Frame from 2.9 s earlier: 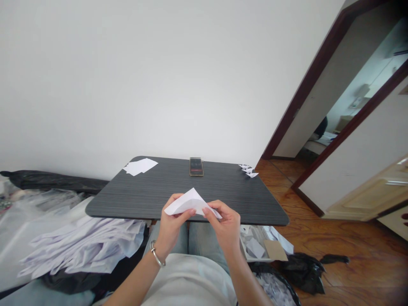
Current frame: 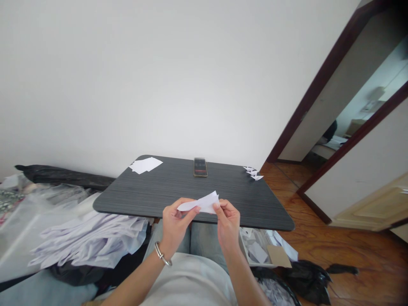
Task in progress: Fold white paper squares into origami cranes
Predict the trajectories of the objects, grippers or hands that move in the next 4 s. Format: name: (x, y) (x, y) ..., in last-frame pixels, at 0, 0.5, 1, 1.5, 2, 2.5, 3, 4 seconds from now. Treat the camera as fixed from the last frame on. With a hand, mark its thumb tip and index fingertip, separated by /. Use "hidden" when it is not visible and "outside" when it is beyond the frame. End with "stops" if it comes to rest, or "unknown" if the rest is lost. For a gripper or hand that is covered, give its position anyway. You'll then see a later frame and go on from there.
left hand: (199, 208)/(198, 205) (200, 207)/(198, 204) (197, 204)/(195, 200) (197, 204)/(196, 200) (193, 202)/(195, 195) (188, 199)/(194, 194) (184, 196)/(190, 199) (182, 193)/(186, 202)

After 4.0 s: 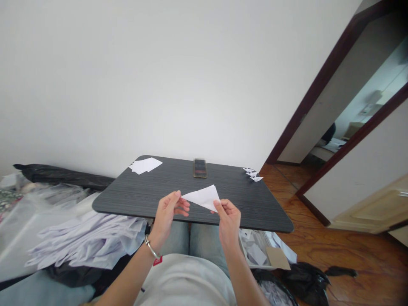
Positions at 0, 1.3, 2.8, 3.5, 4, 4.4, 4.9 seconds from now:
white paper square: (205, 197) (205, 197) (196, 205) (195, 203) (194, 202) (193, 199) (199, 203)
left hand: (182, 193)/(186, 202) (186, 196)/(189, 196) (198, 207)/(196, 211) (195, 203)/(195, 206) (195, 203)/(195, 205) (193, 200)/(193, 203) (196, 204)/(196, 207)
right hand: (215, 201)/(215, 205) (215, 201)/(214, 205) (203, 206)/(205, 212) (208, 205)/(208, 210) (212, 203)/(211, 209) (207, 207)/(206, 205) (195, 211)/(195, 214)

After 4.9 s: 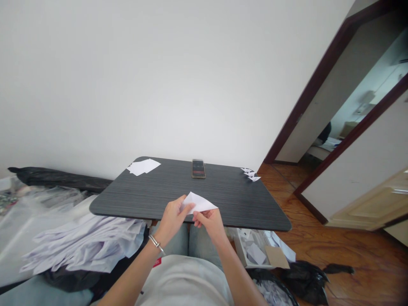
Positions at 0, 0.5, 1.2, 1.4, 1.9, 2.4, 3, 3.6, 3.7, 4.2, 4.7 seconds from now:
white paper square: (196, 203) (196, 204) (193, 203) (193, 202) (195, 203) (200, 199) (211, 195) (199, 200) (198, 201) stops
left hand: (194, 205)/(194, 207) (193, 204)/(193, 207) (191, 202)/(190, 207) (192, 202)/(191, 205) (198, 212)/(197, 202) (193, 210)/(190, 203) (185, 203)/(182, 197) (188, 199)/(191, 202) (189, 201)/(191, 202) (194, 212)/(195, 216) (194, 211)/(195, 217)
right hand: (193, 212)/(193, 215) (200, 211)/(200, 217) (216, 206)/(216, 211) (214, 206)/(211, 209) (202, 207)/(203, 215) (209, 203)/(209, 210) (218, 200)/(217, 206) (209, 206)/(208, 214) (209, 206)/(208, 214) (210, 205)/(206, 215) (209, 206)/(209, 211)

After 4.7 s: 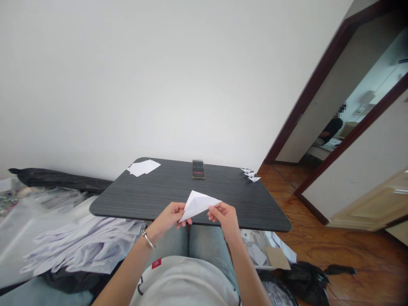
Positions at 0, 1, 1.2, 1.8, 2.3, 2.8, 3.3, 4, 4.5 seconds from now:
white paper square: (197, 204) (196, 204) (194, 203) (194, 205) (199, 199) (202, 198) (197, 198) (197, 197) (201, 196)
left hand: (194, 212)/(195, 218) (194, 214)/(191, 219) (193, 212)/(190, 218) (197, 216)/(194, 220) (189, 210)/(185, 215) (186, 207)/(183, 212) (192, 207)/(192, 208) (192, 205)/(191, 205) (175, 195)/(178, 203)
right hand: (209, 206)/(209, 211) (208, 210)/(209, 216) (214, 207)/(215, 212) (211, 206)/(212, 215) (216, 203)/(216, 212) (219, 202)/(218, 210) (215, 204)/(212, 210) (214, 205)/(210, 212) (217, 203)/(214, 209)

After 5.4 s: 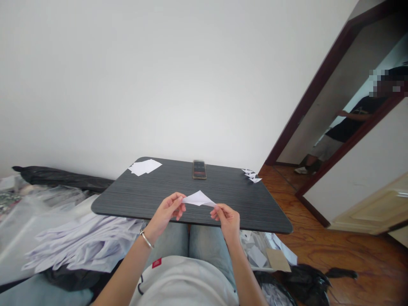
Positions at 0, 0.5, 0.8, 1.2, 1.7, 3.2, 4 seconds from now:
white paper square: (199, 199) (195, 209) (195, 214) (196, 212) (195, 210) (197, 208) (194, 212)
left hand: (184, 198)/(186, 201) (189, 206)/(188, 211) (190, 206)/(189, 212) (193, 207)/(188, 209) (195, 209)/(193, 201) (185, 200)/(188, 192) (190, 202)/(191, 197)
right hand: (216, 206)/(212, 208) (216, 205)/(210, 203) (209, 209)/(207, 208) (206, 210)/(208, 217) (207, 208)/(207, 216) (213, 207)/(215, 203) (206, 213)/(205, 207)

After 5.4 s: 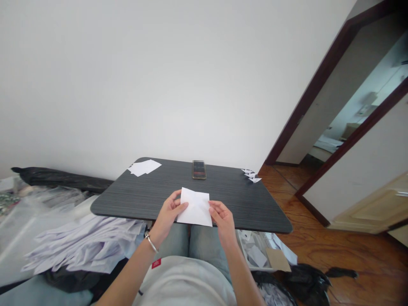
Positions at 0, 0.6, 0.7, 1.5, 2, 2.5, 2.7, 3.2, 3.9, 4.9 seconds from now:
left hand: (189, 203)/(188, 192) (188, 201)/(188, 193) (189, 202)/(188, 193) (188, 205)/(188, 206) (184, 204)/(189, 206) (188, 204)/(190, 206) (185, 201)/(189, 200) (191, 206)/(192, 202) (191, 206)/(193, 200) (195, 209)/(196, 212)
right hand: (209, 208)/(209, 203) (208, 209)/(206, 202) (208, 210)/(207, 203) (211, 210)/(212, 209) (208, 211)/(207, 207) (208, 212)/(209, 203) (207, 211)/(210, 202) (209, 209)/(210, 200) (203, 214)/(202, 205) (204, 212)/(202, 216)

